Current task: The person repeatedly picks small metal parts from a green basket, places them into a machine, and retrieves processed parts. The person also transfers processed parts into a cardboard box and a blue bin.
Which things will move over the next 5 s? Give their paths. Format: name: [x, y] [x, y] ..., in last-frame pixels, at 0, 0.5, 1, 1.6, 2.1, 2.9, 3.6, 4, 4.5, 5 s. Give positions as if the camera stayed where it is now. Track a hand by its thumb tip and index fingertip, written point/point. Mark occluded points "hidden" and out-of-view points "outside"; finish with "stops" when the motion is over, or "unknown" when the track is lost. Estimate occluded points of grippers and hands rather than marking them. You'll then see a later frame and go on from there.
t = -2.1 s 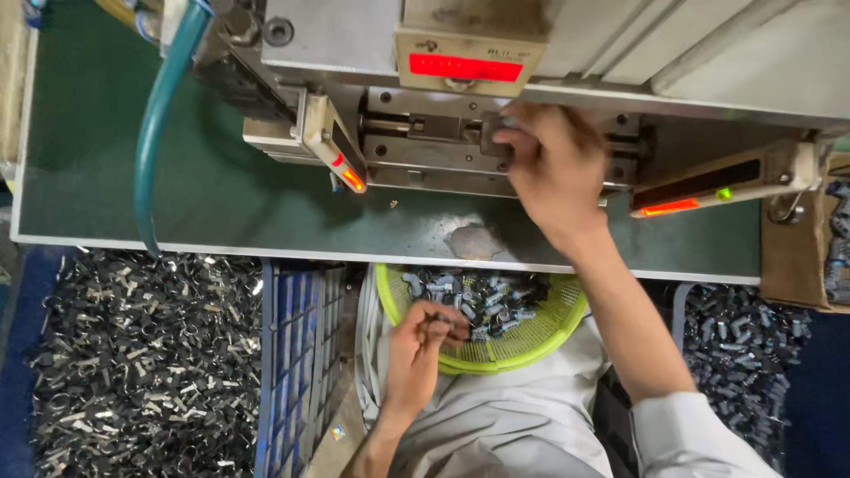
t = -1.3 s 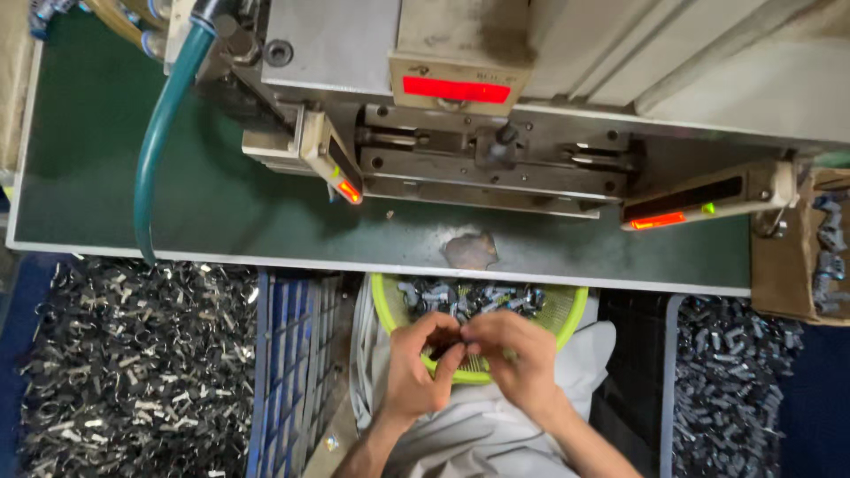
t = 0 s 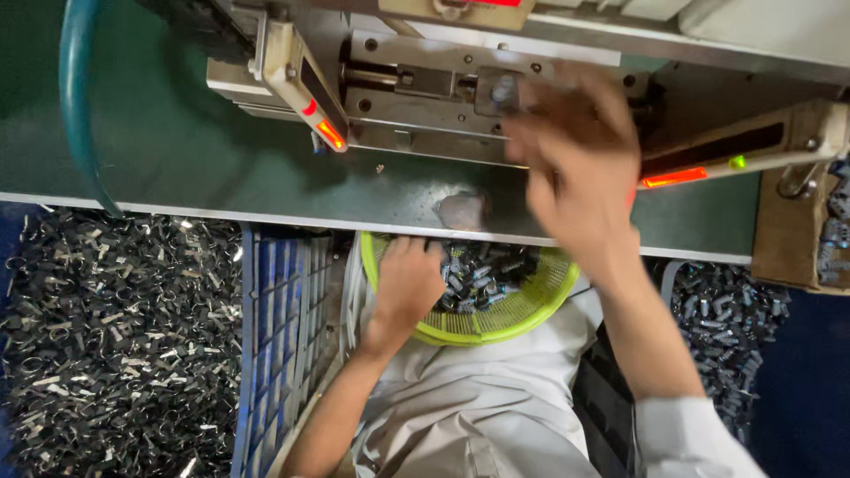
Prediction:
small gray cylindrical part: hidden [451, 296] [481, 285] [523, 85] [509, 93] [519, 91] hidden hidden hidden hidden
small gray cylindrical part: hidden hidden hidden hidden hidden [473, 284] [541, 80] [506, 92] stops
small gray cylindrical part: hidden hidden hidden hidden hidden hidden hidden hidden [457, 312] [476, 286]
left hand: [438, 261]/[436, 251] [452, 298]/[450, 280] [453, 306]/[450, 296] [377, 321]/[407, 323] [402, 290]/[421, 303] [448, 305]/[446, 296] [451, 270]/[456, 249] [431, 295]/[447, 271] [431, 308]/[436, 295] [451, 298]/[460, 291]
right hand: [535, 150]/[521, 132] [481, 305]/[472, 293] [487, 273]/[512, 269] [530, 83]/[527, 74] [534, 104]/[515, 78] [479, 293]/[481, 274] [546, 91]/[558, 85] [531, 92]/[526, 87] [461, 310]/[473, 298] [488, 296]/[497, 281]

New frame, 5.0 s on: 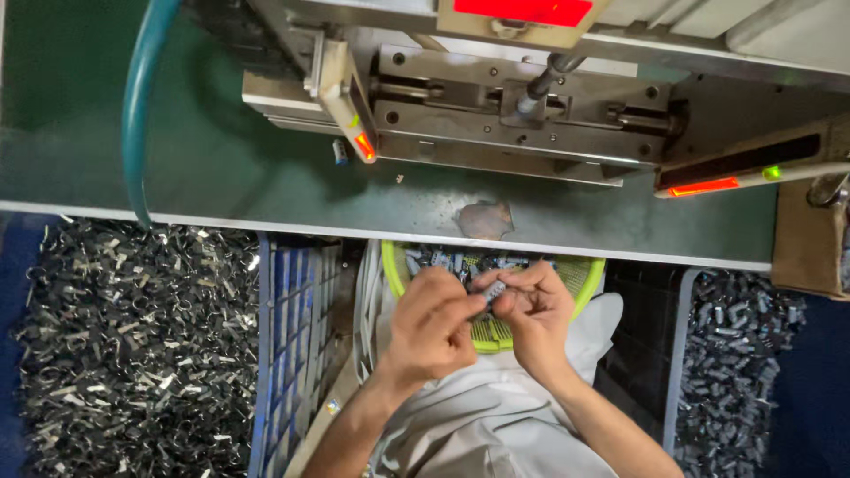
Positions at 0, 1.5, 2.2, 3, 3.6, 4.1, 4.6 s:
small gray cylindrical part: [491, 291] [521, 108] hidden hidden hidden hidden hidden
small gray cylindrical part: hidden [466, 291] [546, 120] [516, 110] [516, 110] hidden hidden
small gray cylindrical part: hidden hidden hidden hidden hidden [489, 293] [505, 300]
small gray cylindrical part: hidden hidden hidden hidden hidden [450, 290] [480, 287]
left hand: [470, 303]/[481, 296] [448, 305]/[444, 296] [319, 309]/[381, 320] [483, 271]/[484, 260] [455, 309]/[469, 305] [464, 305]/[464, 289] [475, 312]/[485, 303]
right hand: [504, 301]/[512, 286] [475, 300]/[489, 278] [564, 131]/[572, 116] [508, 299]/[503, 292] [482, 307]/[467, 287] [504, 301]/[510, 282] [511, 311]/[515, 297]

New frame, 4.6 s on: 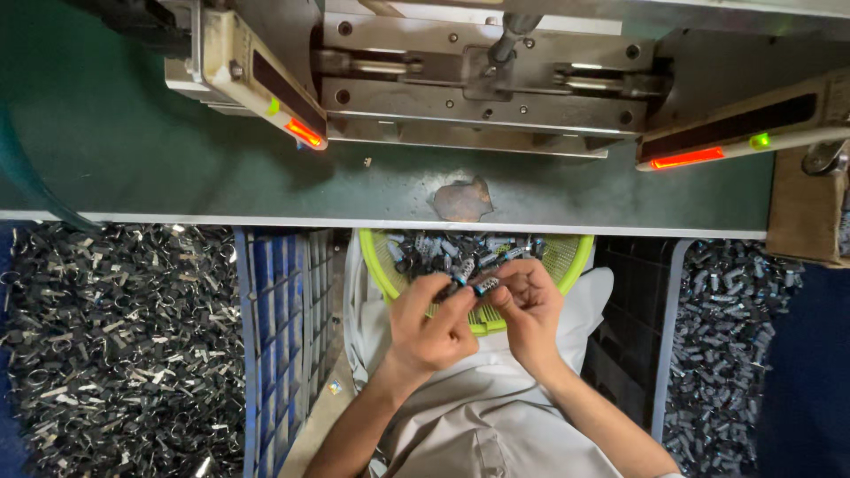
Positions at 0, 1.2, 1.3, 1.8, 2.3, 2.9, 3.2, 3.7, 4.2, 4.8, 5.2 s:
small gray cylindrical part: [486, 285] [496, 69] [496, 69] [496, 69] hidden hidden hidden hidden hidden hidden hidden
small gray cylindrical part: [462, 272] [412, 292] [412, 293] [452, 283] [443, 286] [501, 63] [498, 64] [498, 64] hidden hidden hidden
small gray cylindrical part: hidden hidden hidden hidden hidden hidden hidden hidden [490, 278] [526, 244] [490, 56]
left hand: [459, 297]/[468, 289] [406, 295]/[404, 287] [404, 294]/[402, 286] [431, 295]/[428, 283] [417, 309]/[422, 295] [275, 314]/[332, 292] [340, 306]/[358, 286] [417, 264]/[413, 261] [469, 293]/[463, 280] [472, 301]/[466, 301] [440, 284]/[449, 289]
right hand: [499, 292]/[503, 278] [552, 106]/[527, 99] [527, 194]/[522, 203] [460, 288]/[467, 267] [445, 288]/[461, 277] [527, 61]/[519, 47] [516, 179]/[505, 196] [453, 287]/[446, 273] [503, 273]/[515, 268] [515, 252]/[540, 234] [515, 75]/[500, 54]

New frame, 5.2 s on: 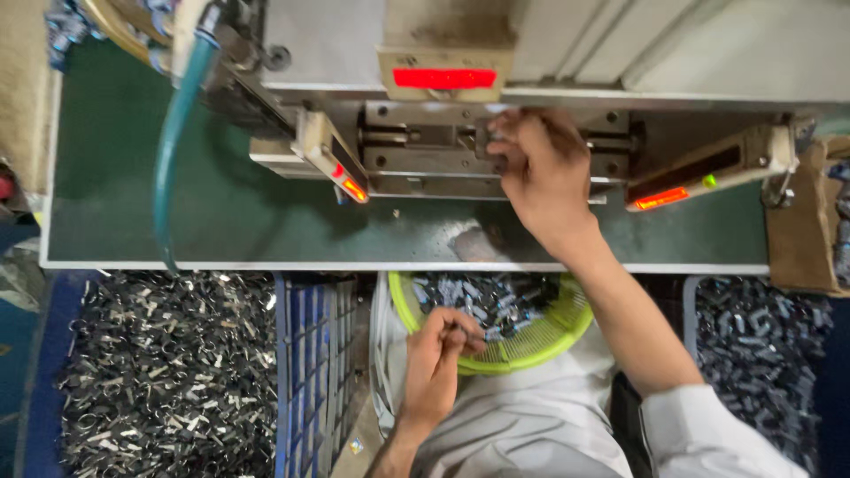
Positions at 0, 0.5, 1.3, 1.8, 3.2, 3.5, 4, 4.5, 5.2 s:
small gray cylindrical part: hidden [466, 326] [543, 233] [493, 142] hidden hidden hidden hidden hidden
small gray cylindrical part: hidden hidden hidden hidden [536, 292] [510, 139] [546, 282] [609, 303] hidden
left hand: [461, 327]/[470, 332] [457, 339]/[446, 329] [388, 374]/[394, 359] [470, 305]/[472, 291] [354, 412]/[369, 396] [476, 330]/[471, 325] [494, 296]/[493, 290] [474, 323]/[472, 309] [467, 334]/[464, 332]
right hand: [518, 143]/[504, 128] [467, 326]/[459, 310] [535, 232]/[574, 217] [527, 136]/[506, 125] [541, 278]/[546, 278] [523, 172]/[562, 157] [547, 301]/[554, 272] [615, 303]/[620, 297] [503, 344]/[521, 311]

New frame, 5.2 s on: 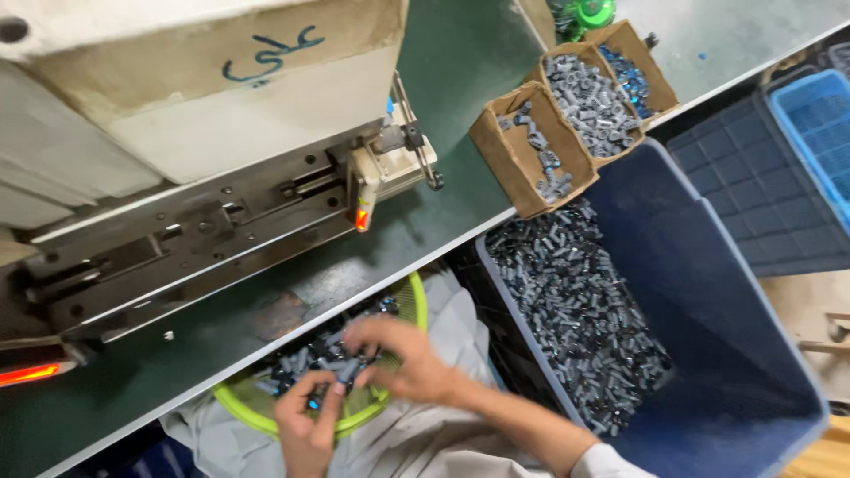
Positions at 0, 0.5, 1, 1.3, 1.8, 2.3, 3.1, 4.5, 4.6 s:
small gray cylindrical part: [316, 398] [354, 355] [299, 260] [233, 210] [241, 214] [241, 214] hidden hidden hidden
small gray cylindrical part: hidden hidden hidden hidden [334, 365] [342, 355] [252, 196] [255, 206] hidden
small gray cylindrical part: hidden hidden hidden hidden hidden hidden hidden [326, 320] [306, 286]
left hand: [338, 388]/[335, 388] [338, 395]/[334, 398] [269, 411]/[297, 407] [271, 424]/[306, 423] [304, 393]/[285, 378] [303, 383]/[293, 373] [302, 349]/[295, 353] [298, 399]/[300, 383] [294, 400]/[301, 390]
right hand: [362, 382]/[358, 344] [358, 354]/[367, 336] [292, 265]/[308, 239] [236, 200]/[232, 200] [317, 372]/[306, 360] [343, 360]/[350, 335] [260, 193]/[241, 192] [325, 325]/[337, 300] [309, 286]/[321, 270]

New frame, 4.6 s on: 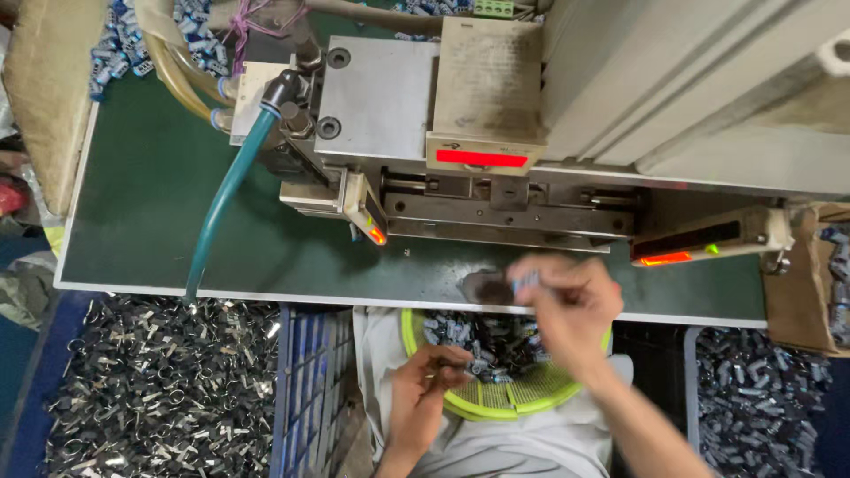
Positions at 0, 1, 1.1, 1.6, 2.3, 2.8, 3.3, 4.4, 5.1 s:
small gray cylindrical part: [526, 281] [516, 190] [516, 190] [516, 190] hidden hidden hidden hidden hidden
small gray cylindrical part: hidden [467, 350] [472, 360] [489, 353] [522, 174] [514, 188] hidden hidden hidden
small gray cylindrical part: hidden hidden hidden hidden hidden hidden hidden [490, 359] [535, 318]
left hand: [450, 364]/[457, 359] [455, 356]/[442, 336] [460, 365]/[446, 341] [469, 365]/[467, 357] [464, 380]/[459, 366] [456, 303]/[452, 301] [448, 335]/[454, 319] [476, 369]/[473, 360] [462, 367]/[471, 360]
right hand: [525, 282]/[551, 277] [476, 358]/[479, 319] [475, 354]/[474, 338] [496, 360]/[512, 343] [545, 176]/[540, 168] [555, 294]/[554, 289] [504, 432]/[511, 394] [495, 357]/[512, 341] [529, 323]/[556, 318]

